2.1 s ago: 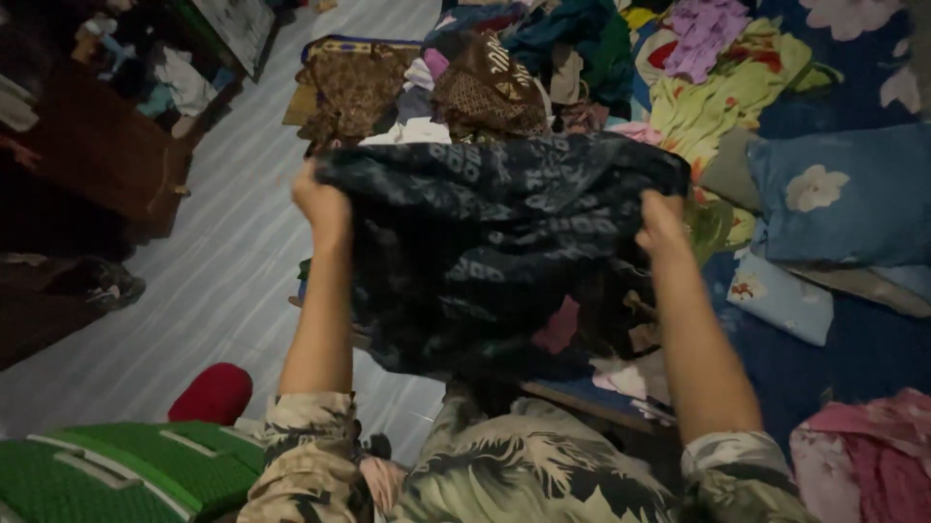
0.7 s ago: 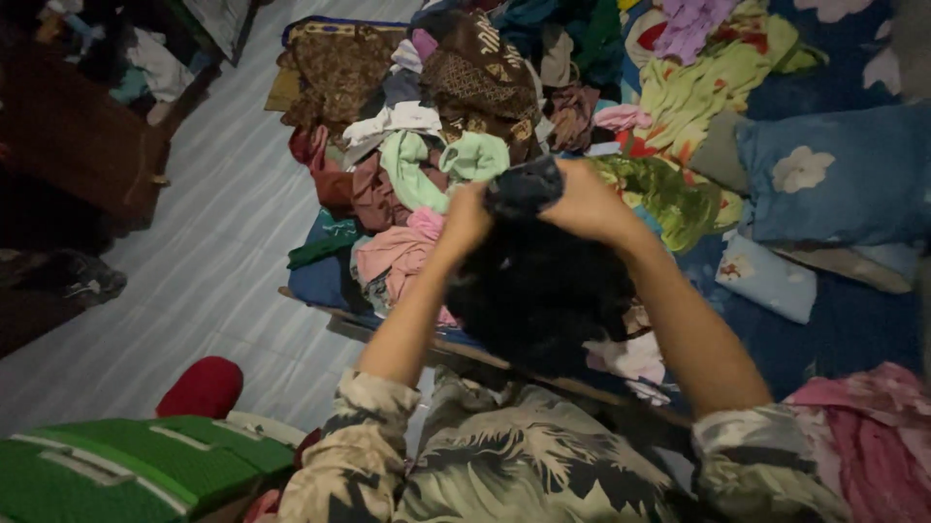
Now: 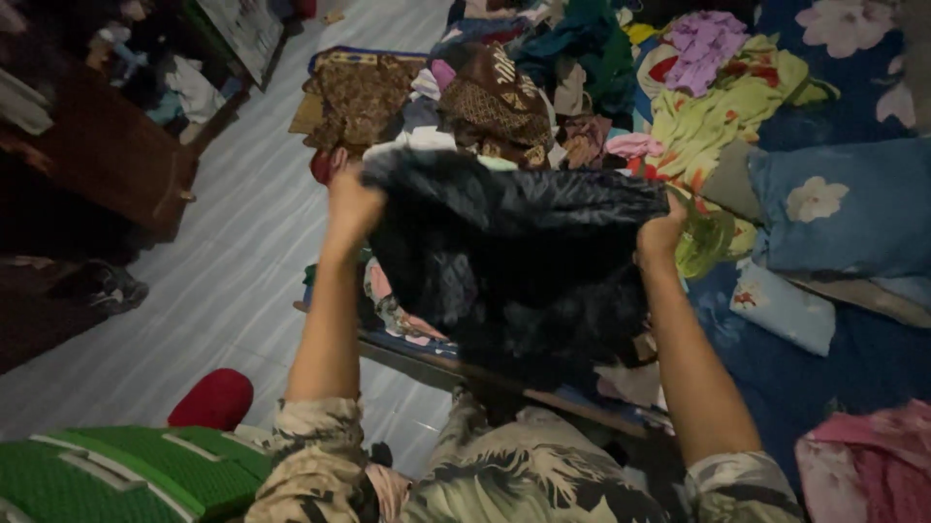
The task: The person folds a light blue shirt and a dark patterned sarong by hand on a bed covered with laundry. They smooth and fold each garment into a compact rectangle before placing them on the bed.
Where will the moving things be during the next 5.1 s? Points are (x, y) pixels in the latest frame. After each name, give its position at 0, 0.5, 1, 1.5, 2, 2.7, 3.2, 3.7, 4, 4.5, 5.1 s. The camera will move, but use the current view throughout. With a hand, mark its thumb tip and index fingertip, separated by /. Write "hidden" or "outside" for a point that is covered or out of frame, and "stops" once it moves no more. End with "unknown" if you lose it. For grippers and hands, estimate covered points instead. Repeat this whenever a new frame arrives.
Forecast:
dark patterned sarong: (509, 254) (535, 292) (518, 218) (508, 238) (553, 240) (528, 298) (518, 265) (521, 296) (530, 296) (502, 311) (526, 291)
left hand: (377, 177)/(373, 153) (485, 213)/(499, 195) (400, 137)/(392, 124) (478, 156)/(476, 145) (535, 185)/(537, 169) (507, 242)/(522, 226) (298, 209)/(296, 196) (487, 258)/(481, 246) (523, 256)/(528, 256) (570, 255)/(571, 249) (501, 253)/(513, 241)
right hand: (642, 197)/(639, 186) (589, 247)/(586, 228) (676, 205)/(686, 178) (591, 229)/(601, 220) (507, 259)/(508, 249) (570, 202)/(562, 207) (804, 217)/(782, 208) (639, 206)/(625, 213) (667, 208)/(653, 213) (599, 254)/(602, 243) (643, 253)/(632, 248)

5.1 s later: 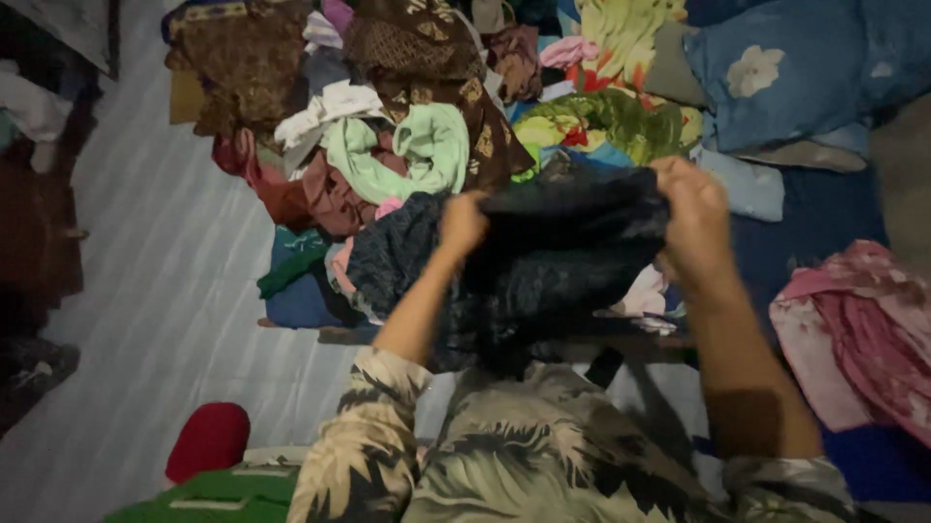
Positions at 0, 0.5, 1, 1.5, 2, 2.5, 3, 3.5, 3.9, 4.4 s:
dark patterned sarong: (524, 254) (577, 256) (579, 243) (574, 308) (520, 346) (525, 336) (527, 339) (532, 338) (548, 352) (549, 355)
left hand: (477, 215)/(486, 199) (397, 215)/(398, 212) (242, 352)/(247, 354) (304, 406)/(288, 393) outside outside outside (286, 310)/(285, 294) (529, 273)/(537, 243) (571, 256)/(564, 239)
right hand: (653, 189)/(641, 186) (796, 172)/(797, 150) unknown

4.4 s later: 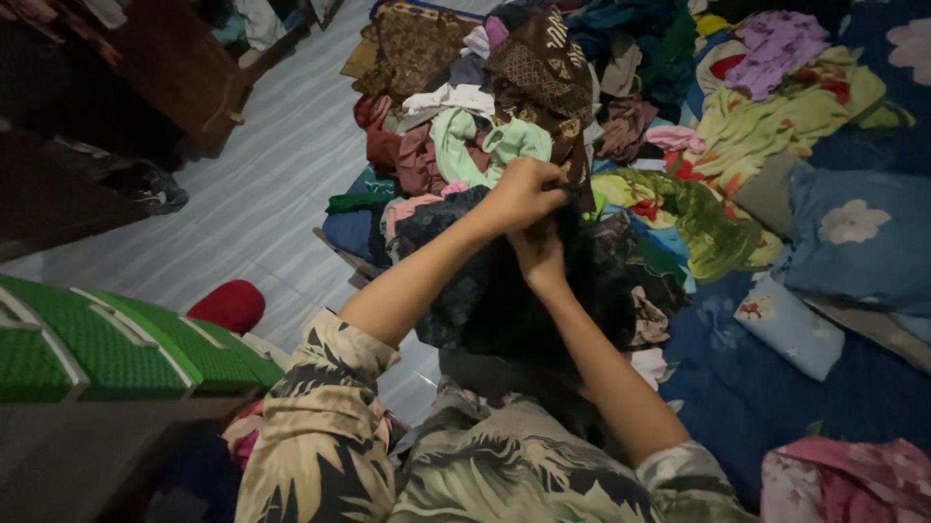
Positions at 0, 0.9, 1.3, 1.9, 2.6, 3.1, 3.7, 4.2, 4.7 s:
dark patterned sarong: (509, 283) (488, 229) (488, 244) (459, 245) (458, 250) (426, 257) (418, 250) (348, 212) (280, 226)
left hand: (560, 196)/(562, 182) (301, 112)/(304, 114) (289, 108)/(290, 101) (288, 94)/(289, 90) (295, 85)/(301, 75) (233, 101)/(231, 88) (215, 107)/(217, 93) outside outside
right hand: (512, 224)/(522, 207) (622, 257)/(625, 239) (605, 239)/(617, 242) (579, 287)/(558, 282) (510, 366)/(513, 356) (542, 374)/(544, 376) (544, 335)/(548, 331) (505, 174)/(505, 148) (493, 74)/(479, 74)

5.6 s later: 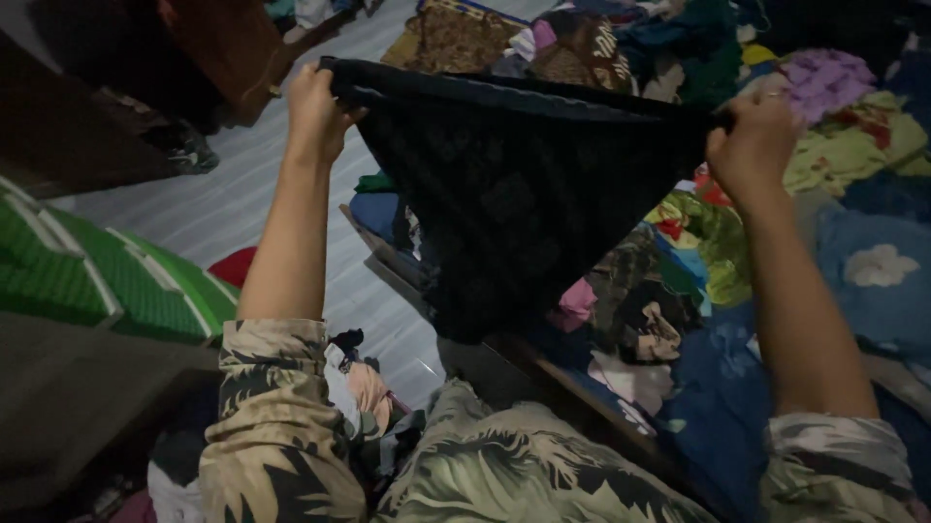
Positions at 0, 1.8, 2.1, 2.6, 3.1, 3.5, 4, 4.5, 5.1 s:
dark patterned sarong: (502, 182) (292, 340) (343, 276) (366, 242) (378, 301) (375, 318) (382, 313) (379, 322) (398, 298)
left hand: (329, 72)/(338, 64) outside outside unknown
right hand: (724, 131)/(729, 122) (411, 120)/(402, 116) (474, 113)/(466, 109) (513, 120)/(503, 106) (496, 153)/(491, 146) (504, 160)/(496, 151) (519, 171)/(507, 160) (505, 196)/(479, 182) (527, 169)/(519, 162)

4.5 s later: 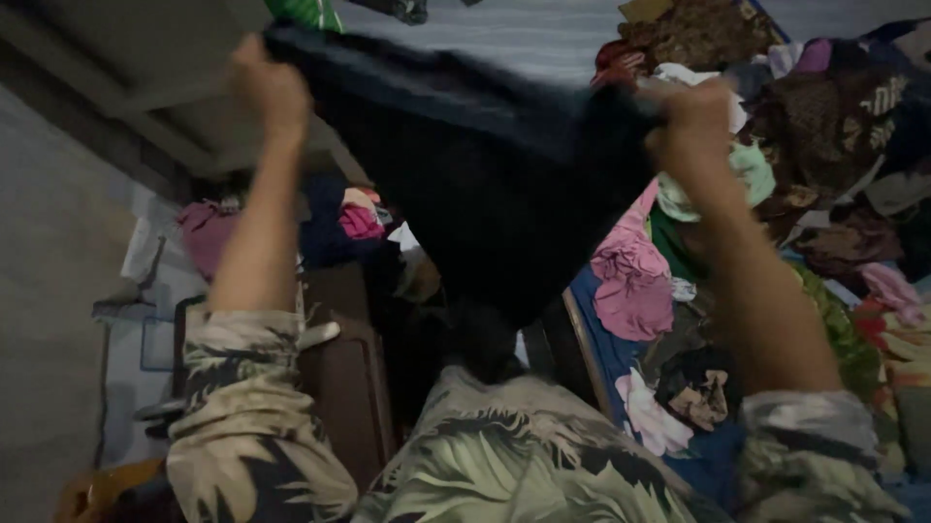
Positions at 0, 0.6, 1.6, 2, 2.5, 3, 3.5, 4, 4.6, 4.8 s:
dark patterned sarong: (487, 167) (511, 167) (536, 207) (527, 231) (542, 236) (589, 244) (592, 244) (566, 191) (641, 183) (682, 190)
left hand: (297, 69)/(303, 51) (335, 72)/(334, 75) (427, 135)/(429, 133) (419, 151)/(418, 138) (405, 149)/(409, 148) (424, 194)/(419, 177) (448, 194)/(448, 181) (463, 96)/(455, 59) (532, 35)/(542, 22) (576, 40)/(587, 27)
right hand: (670, 131)/(657, 102) (701, 137)/(699, 126) (691, 145)/(681, 144) (662, 179)/(660, 178) (689, 188)/(679, 197) (731, 154)/(714, 159) (697, 171)/(703, 167) (769, 145)/(755, 155) outside/(908, 247) outside

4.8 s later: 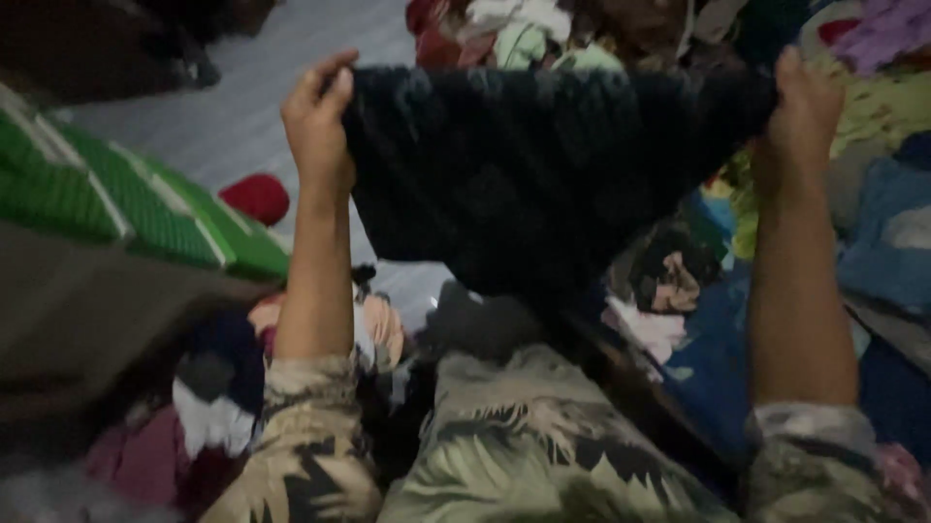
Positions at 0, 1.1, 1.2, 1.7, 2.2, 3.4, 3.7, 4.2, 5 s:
dark patterned sarong: (538, 163) (652, 156) (645, 149) (612, 177) (604, 172) (620, 122) (622, 133) (613, 150) (609, 167)
left hand: (344, 77)/(346, 58) (610, 18)/outside (611, 39)/(597, 9) (522, 188)/(521, 190) (493, 208)/(488, 216) (536, 166)/(544, 135) (515, 185)/(525, 152) (485, 194)/(503, 172) (482, 218)/(486, 209)
right hand: (800, 53)/(787, 104) (809, 110)/(830, 97) (780, 125)/(810, 118) (593, 253)/(603, 244) (553, 258)/(565, 245) (614, 197)/(616, 177) (673, 235)/(677, 220) (677, 269)/(682, 261) (637, 312)/(649, 303)

